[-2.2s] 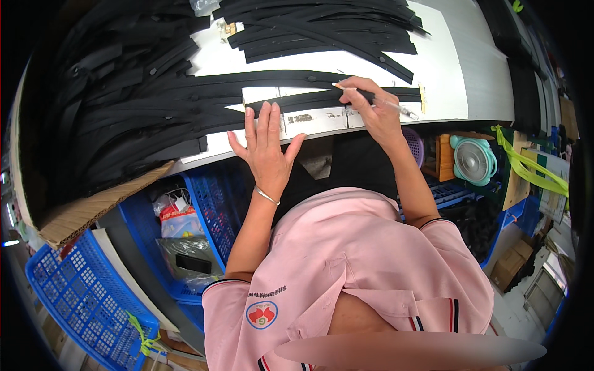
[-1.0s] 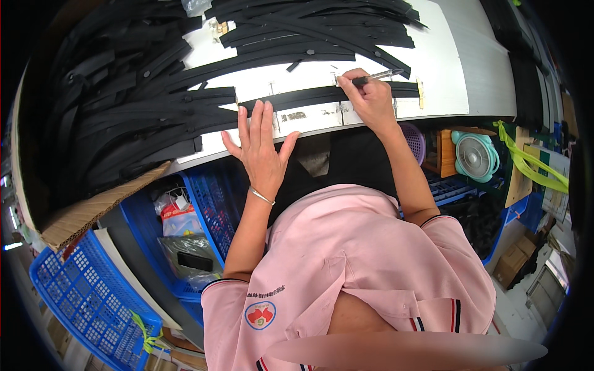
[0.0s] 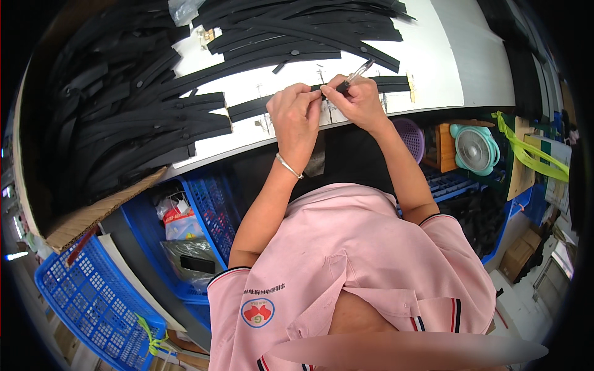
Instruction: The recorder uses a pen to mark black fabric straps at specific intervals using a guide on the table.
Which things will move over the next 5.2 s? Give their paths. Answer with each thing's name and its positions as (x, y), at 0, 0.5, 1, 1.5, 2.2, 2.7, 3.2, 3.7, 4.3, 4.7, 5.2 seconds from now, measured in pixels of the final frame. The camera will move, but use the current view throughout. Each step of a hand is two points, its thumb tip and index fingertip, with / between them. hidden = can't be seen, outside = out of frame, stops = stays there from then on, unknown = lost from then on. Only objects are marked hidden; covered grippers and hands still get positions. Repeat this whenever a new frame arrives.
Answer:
clear pen with black grip: (351, 78) (418, 73) (404, 74) (402, 77) (399, 86) (390, 34) (391, 121) (395, 113) (407, 119) (316, 85) (301, 89)
black zipper strap: (317, 92) (325, 91) (328, 91) (328, 93) (318, 92) (307, 33) hidden hidden hidden hidden hidden
black zipper strap: (249, 63) (249, 63) (249, 63) (249, 63) (243, 66) (300, 81) (316, 93) (318, 94) (315, 94) (312, 97) (308, 99)
left hand: (319, 100)/(317, 95) (314, 102)/(313, 96) (368, 90)/(369, 83) (367, 90)/(368, 84) (270, 64)/(273, 49) (338, 96)/(340, 78) (354, 113)/(339, 80) (289, 131)/(251, 105) (289, 134)/(247, 108) (295, 131)/(253, 107) (297, 131)/(255, 107)
right hand: (326, 90)/(332, 92) (389, 68)/(386, 73) (379, 70)/(380, 76) (378, 78)/(381, 84) (374, 79)/(378, 71) (366, 32)/(369, 22) (377, 112)/(384, 88) (382, 109)/(388, 81) (393, 103)/(396, 86) (282, 90)/(281, 88) (272, 97)/(277, 97)

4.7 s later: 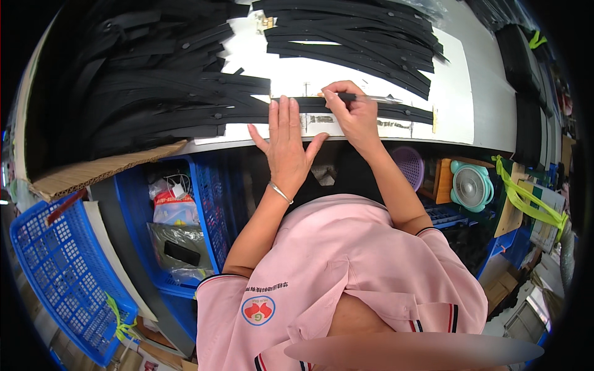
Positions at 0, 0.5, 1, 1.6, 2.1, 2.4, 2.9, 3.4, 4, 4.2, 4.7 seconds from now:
clear pen with black grip: (358, 97) (342, 97) (340, 100) (400, 103) (392, 105) (391, 105) (437, 116) (433, 112) (431, 115) (426, 111) (445, 126)
black zipper strap: (356, 107) (355, 108) (356, 107) (357, 107) (355, 107) (355, 107) (359, 107) (364, 107) (362, 110) (358, 108) (360, 63)
right hand: (326, 94)/(324, 92) (314, 98)/(316, 99) (312, 108)/(315, 110) (374, 96)/(373, 102) (368, 99)/(369, 102) (367, 104)/(366, 109) (415, 108)/(408, 111) (414, 102)/(411, 105) (413, 109)/(409, 112) (409, 109)/(406, 112) (426, 112)/(420, 114)

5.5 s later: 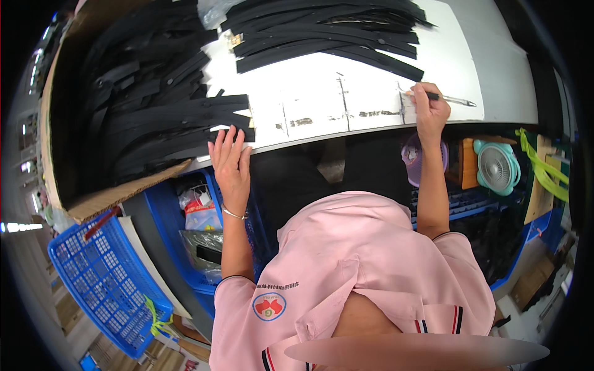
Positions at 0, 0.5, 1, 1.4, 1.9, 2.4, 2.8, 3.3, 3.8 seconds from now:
clear pen with black grip: (441, 97) (437, 99) (395, 136) (424, 133) (394, 119) (322, 95) (322, 98) (322, 98) (382, 92)
black zipper strap: (176, 127) (240, 112) (311, 105) (338, 101) (335, 103) stops
left hand: (248, 148)/(243, 132) (323, 126)/(319, 101) (339, 137)/(329, 102) (301, 139)/(275, 113) stops
right hand: (416, 87)/(412, 88) (412, 86)/(409, 85) (388, 116)/(386, 97) (422, 112)/(421, 96) (363, 102)/(359, 91) (293, 101)/(299, 103) (296, 103)/(299, 105) (296, 111)/(300, 115) (353, 89)/(355, 92)

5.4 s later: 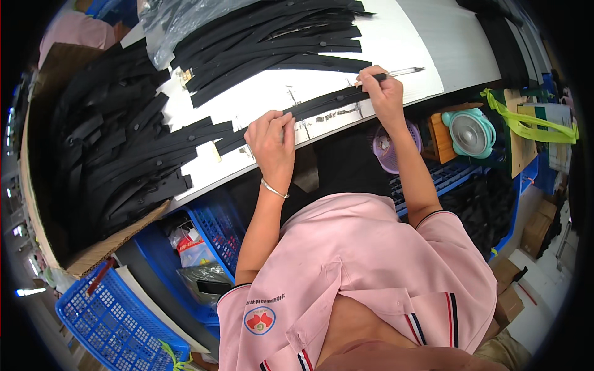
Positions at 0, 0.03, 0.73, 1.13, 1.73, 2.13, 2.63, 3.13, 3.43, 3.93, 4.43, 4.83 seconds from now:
clear pen with black grip: (389, 75) (385, 75) (374, 78) (372, 75) (390, 76) (385, 76) (382, 77) (350, 127) (384, 117) (385, 114) (276, 104) (274, 108)
black zipper strap: (303, 109) (303, 108) (304, 109) (304, 106) (296, 99) (281, 73) stops
black zipper strap: hidden hidden hidden hidden hidden (139, 171) (143, 153) (265, 120) (296, 112) (289, 115) stops
left hand: (292, 122)/(290, 119) (292, 122)/(290, 119) (345, 99)/(344, 94) (344, 98)/(344, 93) (337, 110)/(331, 92) (274, 95)/(278, 74) (188, 109)/(185, 103) (328, 125)/(316, 96) (312, 139)/(288, 111) (270, 151)/(240, 131) (274, 149)/(241, 130) unknown
right hand: (363, 76)/(357, 81) (364, 74)/(359, 79) (354, 77)/(354, 81) (353, 83)/(354, 88) (366, 74)/(361, 80) (361, 73)/(358, 78) (355, 74)/(353, 73) (341, 114)/(345, 98) (371, 108)/(374, 89) (373, 103)/(373, 87) (254, 118)/(253, 116) (254, 122)/(255, 117)

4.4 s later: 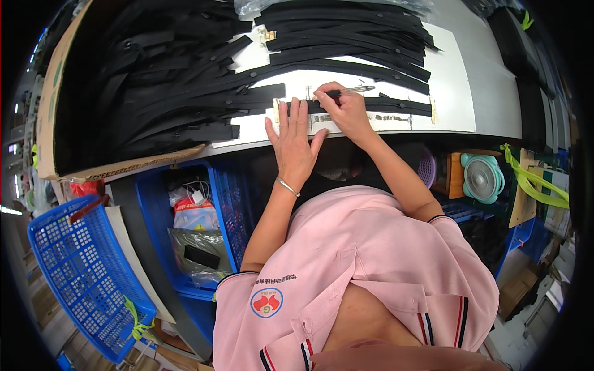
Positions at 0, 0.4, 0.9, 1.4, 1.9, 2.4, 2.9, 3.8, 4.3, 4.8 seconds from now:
clear pen with black grip: (343, 92) (336, 95) (334, 97) (393, 94) (385, 96) (381, 98) (437, 99) (423, 101) (436, 107) (438, 108)
black zipper strap: (360, 104) (358, 104) (357, 103) (357, 103) (358, 103) (359, 103) (361, 103) (365, 105) (357, 106) (357, 74)
right hand: (320, 96)/(317, 95) (315, 101)/(315, 98) (314, 106)/(315, 108) (370, 91)/(367, 92) (365, 92)/(364, 96) (364, 98)/(364, 102) (419, 93)/(413, 96) (409, 98)/(407, 102) (418, 102)/(414, 107) (419, 99)/(414, 100)

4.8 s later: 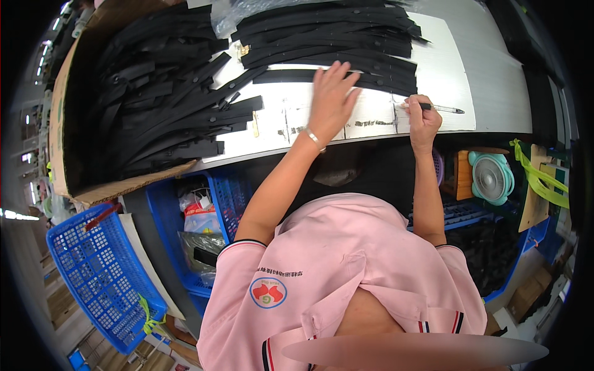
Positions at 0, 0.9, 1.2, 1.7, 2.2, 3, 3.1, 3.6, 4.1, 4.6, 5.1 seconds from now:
clear pen with black grip: (432, 108) (413, 106) (397, 137) (419, 144) (421, 139) (320, 104) (319, 105) (319, 109) (378, 102) (373, 103) (367, 105)
black zipper strap: (195, 121) (295, 107) (322, 111) (338, 109) (334, 114) (330, 115) (329, 115) (333, 115) (335, 114) stops
left hand: (357, 90)/(357, 75) (353, 121)/(352, 100) (368, 131)/(365, 102) (328, 141)/(306, 110) (309, 144)/(282, 117) (313, 143)/(285, 116) (314, 142)/(286, 117) (313, 143)/(286, 115) (312, 144)/(283, 117) (350, 144)/(335, 115) unknown
right hand: (412, 99)/(406, 100) (399, 88)/(401, 78) (388, 117)/(398, 103) (412, 126)/(417, 115) (418, 117)/(418, 105) (297, 108)/(298, 104) (296, 109)/(298, 104) (298, 118)/(300, 115) (354, 98)/(354, 102) (350, 99)/(352, 103) (347, 105)/(347, 109)

